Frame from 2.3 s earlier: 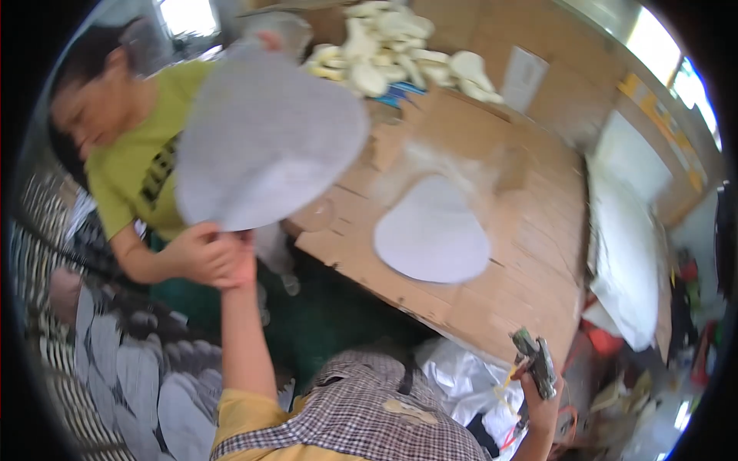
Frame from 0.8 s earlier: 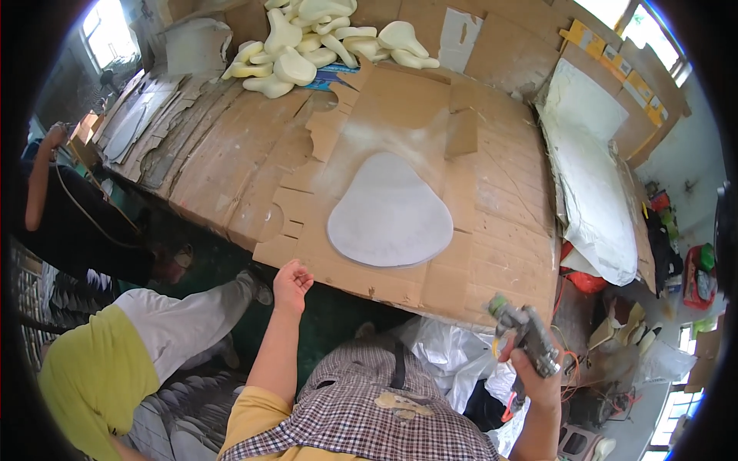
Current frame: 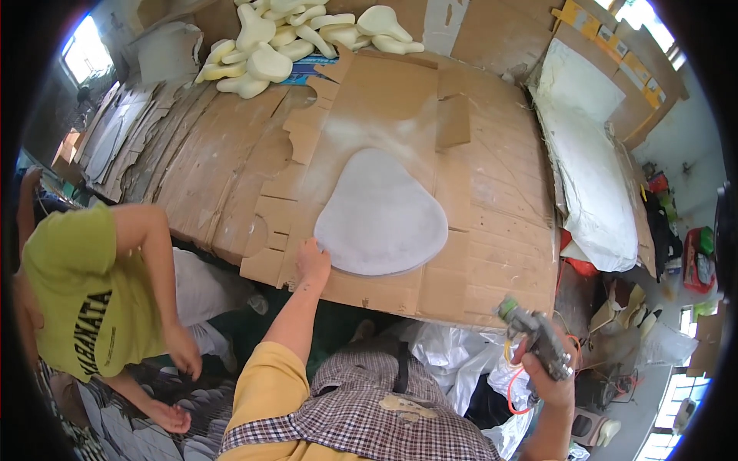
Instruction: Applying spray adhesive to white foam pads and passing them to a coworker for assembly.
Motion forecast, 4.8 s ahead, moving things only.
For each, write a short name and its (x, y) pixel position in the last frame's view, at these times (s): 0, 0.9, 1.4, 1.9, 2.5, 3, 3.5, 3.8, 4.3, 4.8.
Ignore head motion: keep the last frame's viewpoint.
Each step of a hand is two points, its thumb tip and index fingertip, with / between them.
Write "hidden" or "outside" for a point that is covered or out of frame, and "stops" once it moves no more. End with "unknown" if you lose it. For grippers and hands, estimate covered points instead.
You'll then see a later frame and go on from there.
metal spray gun: (540, 338) (523, 368) (529, 377) (524, 386) (551, 381) (544, 337) (535, 363) (535, 350) (540, 364) (535, 364)
white saddle-shaped pad: (382, 216) (385, 216) (307, 200) (189, 230) hidden hidden hidden hidden hidden hidden
left hand: (324, 251)/(317, 244) (335, 242)/(328, 233) (250, 180)/(241, 156) (160, 252)/(172, 244) (231, 280)/(239, 276) (259, 279)/(262, 278) (311, 256)/(310, 251) (320, 249)/(314, 242) (327, 243)/(324, 241) (343, 234)/(337, 219)
right hand: (521, 364)/(528, 329) (507, 389)/(515, 353) (514, 393)/(520, 357) (510, 406)/(515, 371) (532, 398)/(544, 364) (526, 354)/(535, 321) (518, 382)/(527, 350) (518, 372)/(527, 337) (521, 385)/(530, 353) (515, 385)/(527, 349)

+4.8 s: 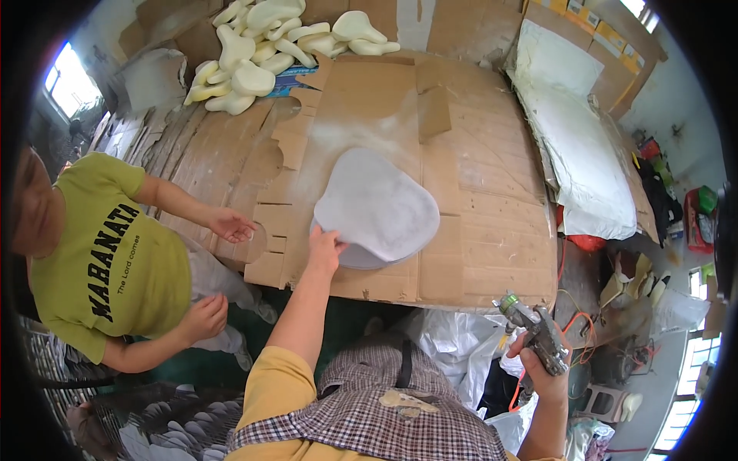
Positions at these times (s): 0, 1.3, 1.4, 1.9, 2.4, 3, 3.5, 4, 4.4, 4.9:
metal spray gun: (536, 332) (538, 368) (525, 360) (554, 324) (546, 324) (536, 328) (553, 350) (551, 326) (532, 337) (551, 350)
white saddle-shaped pad: (377, 206) (144, 392) (144, 392) hidden hidden hidden hidden hidden hidden hidden
white saddle-shaped pad: hidden (370, 215) (370, 215) (370, 215) (370, 215) (371, 210) (373, 211) (365, 210) (360, 191) (215, 246)
left hand: (338, 231)/(331, 218) (227, 294)/(235, 289) (238, 291)/(246, 287) (258, 286)/(262, 286) (299, 257)/(300, 256) (320, 248)/(314, 242) (320, 245)/(319, 242) (321, 237)/(325, 237) (348, 197)/(338, 180) (203, 245)/(198, 229)
right hand: (518, 355)/(526, 319) (523, 392)/(529, 356) (509, 386)/(512, 348) (536, 339)/(544, 306) (528, 347)/(534, 307) (525, 347)/(528, 313) (536, 372)/(545, 337) (533, 349)/(542, 316) (521, 353)/(523, 322) (533, 367)/(544, 335)

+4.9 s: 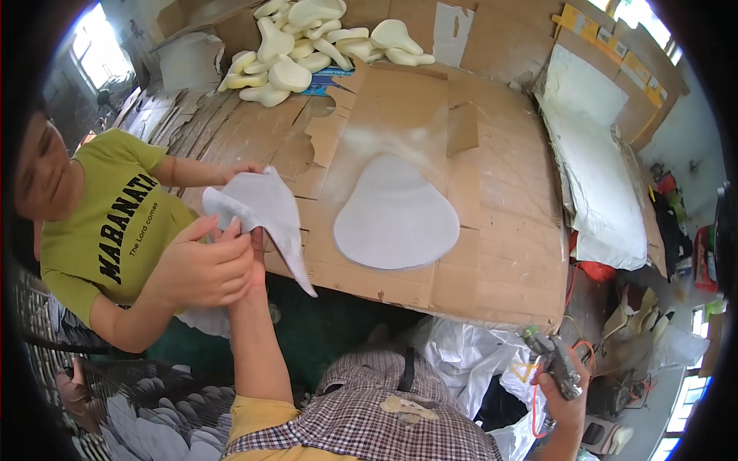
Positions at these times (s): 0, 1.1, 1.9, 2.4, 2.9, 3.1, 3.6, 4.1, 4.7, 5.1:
metal spray gun: (556, 362) (534, 342) (541, 361) (547, 352) (549, 342) (540, 365) (562, 344) (546, 354) (560, 364) (543, 349)
white saddle-shaped pad: (395, 217) (395, 217) (395, 217) (404, 197) (406, 203) (406, 206) (406, 207) (450, 111) (229, 210) (206, 221)
left hand: (233, 224)/(229, 208) (229, 267)/(248, 254) (342, 246)/(338, 240) (344, 243)/(339, 239) (346, 234)/(345, 235) (347, 238)/(346, 236) (357, 240)/(347, 226) (360, 155)/(351, 132) (189, 211)/(182, 197) (141, 266)/(145, 245)
right hand: (538, 377)/(550, 348) (517, 363)/(524, 326) (531, 378)/(537, 347) (532, 373)/(540, 340) (534, 362)/(542, 328) (525, 386)/(533, 352) (546, 364)/(556, 334) (529, 375)/(540, 339) (545, 381)/(554, 350) (523, 370)/(537, 335)

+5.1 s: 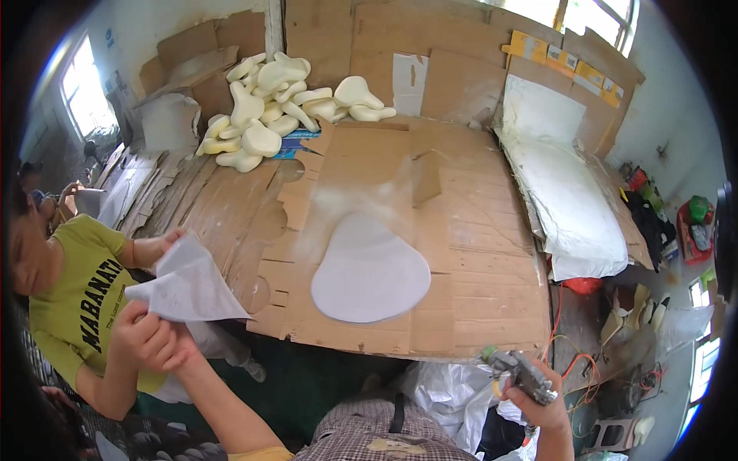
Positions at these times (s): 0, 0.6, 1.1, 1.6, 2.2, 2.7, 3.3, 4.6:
metal spray gun: (521, 373) (509, 390) (535, 352) (543, 370) (535, 351) (530, 363) (526, 373) (544, 388)
white saddle-shaped pad: (191, 285) (84, 424) hidden hidden hidden hidden hidden hidden
white saddle-shaped pad: (369, 272) (369, 272) (369, 272) (369, 272) (364, 270) (364, 268) (372, 263) (188, 313)
left hand: (134, 323)/(137, 304) (196, 335)/(204, 326) (192, 335)/(195, 328) (246, 308)/(245, 308) (322, 308)/(316, 303) (326, 303)/(321, 300) (347, 277)/(338, 262) (238, 347)/(241, 342)
right hand: (504, 397)/(513, 362) (495, 411)/(495, 380) (519, 371)/(525, 339) (526, 395)/(529, 357) (522, 375)/(524, 343) (516, 388)/(521, 352) (515, 397)/(517, 366) (530, 406)/(536, 376)

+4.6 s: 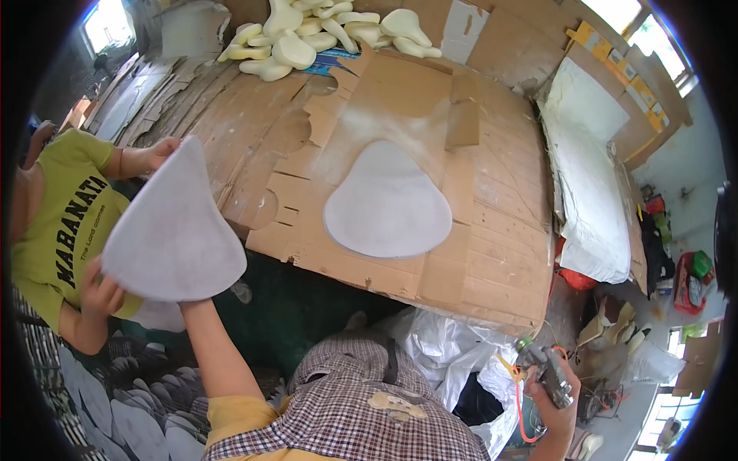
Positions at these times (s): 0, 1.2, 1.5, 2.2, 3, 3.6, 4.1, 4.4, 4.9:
metal spray gun: (548, 371) (542, 361) (535, 358) (545, 359) (532, 355) (525, 364) (505, 367) (503, 363) (499, 349)
white saddle-shaped pad: (387, 204) (387, 204) (387, 204) (388, 202) (388, 203) (344, 167) (196, 209) (203, 215) (97, 289)
left hand: (226, 270)/(230, 265) (295, 232)/(295, 234) (317, 233)/(316, 230) (327, 228)/(324, 228) (340, 229)/(334, 221) (286, 161)/(284, 144) (169, 213)/(167, 196) (170, 262)/(179, 246) (331, 233)/(340, 235)
right hand: (531, 386)/(543, 357) (524, 382)/(534, 347) (527, 373)/(536, 341) (528, 377)/(538, 348) (517, 370)/(527, 341) (511, 382)/(522, 350) (492, 389)/(501, 352) (489, 385)/(497, 347) (486, 371)/(492, 335)

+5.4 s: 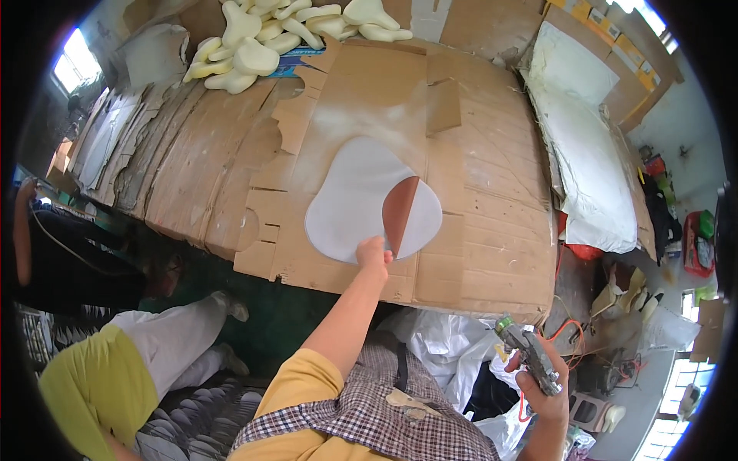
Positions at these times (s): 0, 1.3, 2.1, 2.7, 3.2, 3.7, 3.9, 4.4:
metal spray gun: (530, 355) (522, 368) (541, 335) (534, 353) (547, 349) (544, 364) (537, 367) (516, 374)
white saddle-shaped pad: (372, 204) (374, 205) (373, 204) (375, 203) (375, 203) (374, 201) (379, 199) (264, 158)
left hand: (383, 235)/(380, 238) (278, 279)/(279, 273) (313, 239)/(311, 233) (320, 238)/(315, 236) (322, 231)/(318, 228) (332, 234)/(328, 221) (343, 226)/(338, 211) (214, 163)/(211, 146)
right hand: (515, 377)/(527, 337) (505, 391)/(512, 351) (523, 360)/(532, 319) (513, 381)/(521, 346) (526, 371)/(538, 335) (528, 378)/(539, 347) (517, 388)/(527, 355) (500, 397)/(508, 359)

